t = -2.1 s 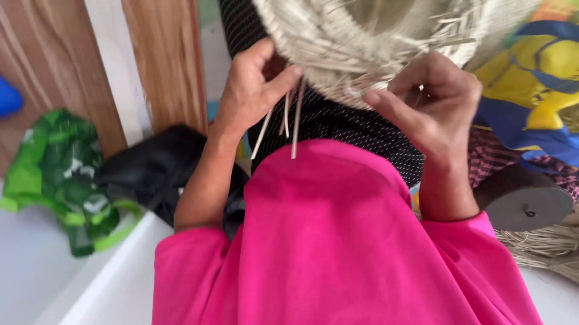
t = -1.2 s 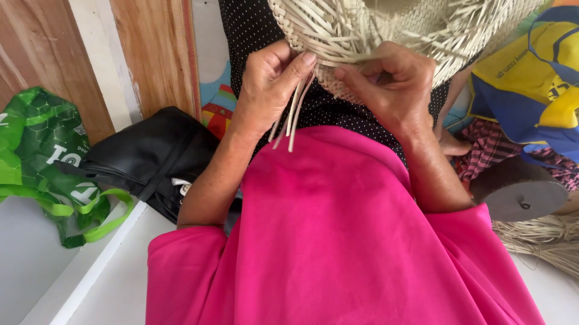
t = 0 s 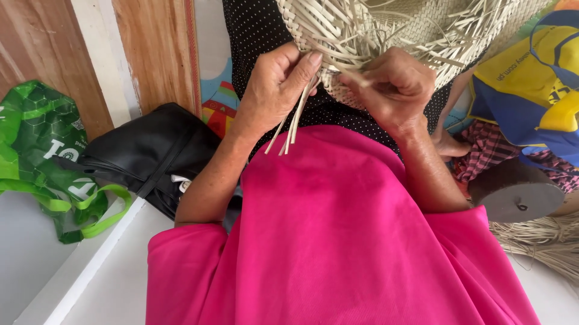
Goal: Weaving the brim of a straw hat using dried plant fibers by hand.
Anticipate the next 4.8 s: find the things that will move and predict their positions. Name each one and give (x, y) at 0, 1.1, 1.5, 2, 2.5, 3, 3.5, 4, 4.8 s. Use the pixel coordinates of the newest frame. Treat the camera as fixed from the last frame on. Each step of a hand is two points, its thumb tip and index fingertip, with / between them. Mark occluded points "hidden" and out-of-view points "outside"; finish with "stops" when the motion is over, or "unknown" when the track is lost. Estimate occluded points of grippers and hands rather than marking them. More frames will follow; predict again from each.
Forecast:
woven straw hat: (389, 23) (408, 22) (418, 13) (424, 8) (421, 12) outside outside outside (410, 11)
left hand: (319, 62)/(312, 81) (325, 87)/(323, 88) (330, 76)/(336, 77) (325, 91)/(322, 78) (322, 78)/(326, 71) (358, 87)/(348, 73) (347, 100)/(339, 94) (318, 83)/(313, 82) (329, 72)/(332, 59)
right hand: (342, 78)/(368, 87) (340, 79)/(364, 80) (348, 74)/(365, 71) (358, 72)/(378, 70) (360, 66)/(385, 67) (362, 86)/(374, 78) (379, 103)/(416, 107) (414, 112)/(459, 120) (364, 63)/(395, 77)

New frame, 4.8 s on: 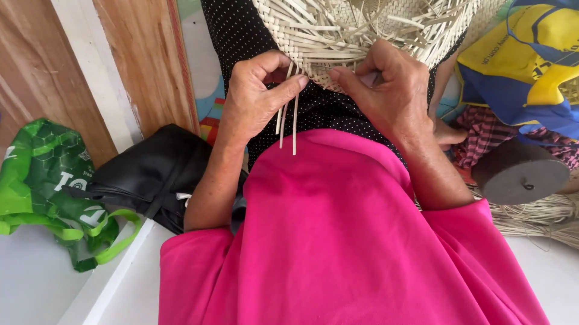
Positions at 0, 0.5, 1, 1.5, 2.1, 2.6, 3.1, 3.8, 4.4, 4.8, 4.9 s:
woven straw hat: (371, 18) (369, 17) (361, 14) outside outside (363, 11) (365, 9) outside (409, 10) (410, 13) (413, 24)
left hand: (303, 84)/(304, 71) (301, 67)/(304, 76) (301, 66)/(301, 76) (296, 70)/(299, 80) (296, 62)/(304, 71) (297, 67)/(299, 79) (300, 67)/(305, 74) (287, 86)/(290, 93) (343, 101)/(344, 110) (368, 99)/(376, 103) (368, 118)/(373, 117)
right hand: (336, 71)/(368, 81) (331, 74)/(357, 81) (332, 69)/(363, 84) (334, 75)/(358, 84) (340, 65)/(369, 78) (333, 65)/(366, 82) (328, 70)/(354, 76) (328, 78)/(358, 80) (368, 98)/(389, 109) (394, 90)/(412, 107) (400, 85)/(415, 98)

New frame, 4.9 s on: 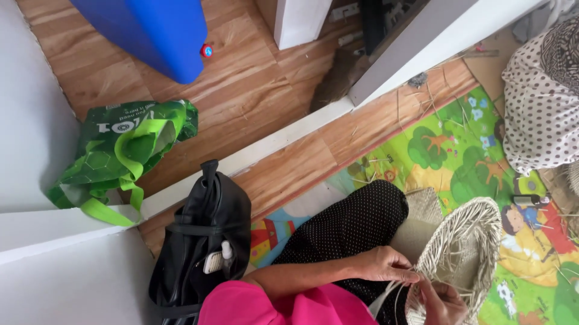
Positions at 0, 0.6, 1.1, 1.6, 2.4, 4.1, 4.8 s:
woven straw hat: (454, 257) (457, 253) (454, 256) (457, 257) (459, 251) (460, 250) (469, 243)
left hand: (411, 275)/(402, 280) (415, 268)/(423, 269) (404, 279)/(412, 273) (392, 216)/(398, 206) outside unknown
right hand: (423, 278)/(425, 291) (430, 280)/(431, 282) (427, 278)/(429, 285) (416, 274)/(417, 286) (427, 281)/(428, 293) (428, 274)/(428, 291) (421, 259)/(424, 275)

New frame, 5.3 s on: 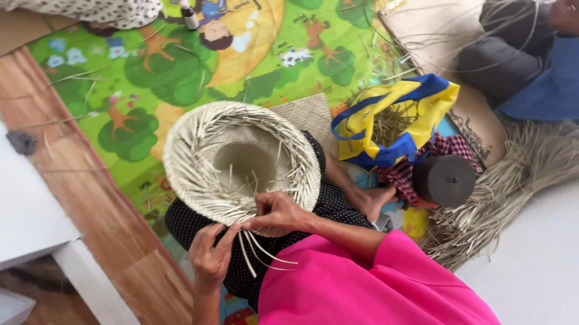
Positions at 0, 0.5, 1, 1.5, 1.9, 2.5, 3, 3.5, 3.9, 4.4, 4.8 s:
woven straw hat: (242, 167) (239, 163) (237, 165) (237, 164) (235, 164) (236, 178) (239, 214) (240, 228) (214, 186) (216, 172) (218, 172)
left hand: (230, 233)/(237, 222) (230, 244)/(234, 235) (228, 243)/(234, 235) (236, 257)/(232, 253) (241, 263)/(237, 259) (231, 259)/(229, 257) (200, 260)/(194, 258) (203, 258)/(196, 256) (204, 252)/(198, 253) (229, 262)/(221, 263) (228, 260)/(223, 260)
right hand: (249, 226)/(265, 220) (245, 231)/(260, 225) (244, 232)/(259, 228) (244, 228)/(258, 223) (238, 232)/(256, 224) (234, 232)/(251, 225) (223, 233)/(229, 227) (228, 240)/(232, 237) (226, 240)/(232, 234) (235, 250)/(244, 242) (236, 250)/(252, 238)

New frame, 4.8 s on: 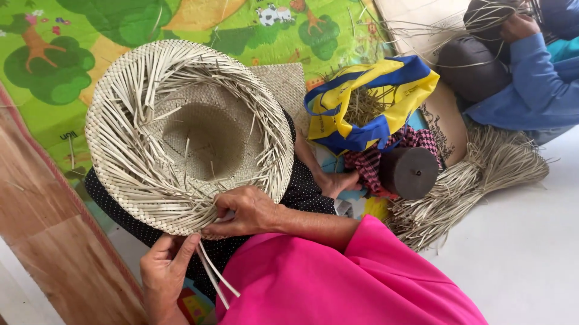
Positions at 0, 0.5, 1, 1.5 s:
woven straw hat: (194, 138) (178, 151) (193, 197) (195, 194)
left hand: (196, 239)/(189, 238) (169, 237)/(166, 246) (158, 231)/(159, 236) (155, 237)/(163, 242)
right hand: (207, 230)/(227, 217) (214, 215)/(236, 195) (205, 209)/(224, 199) (188, 221)/(210, 215)

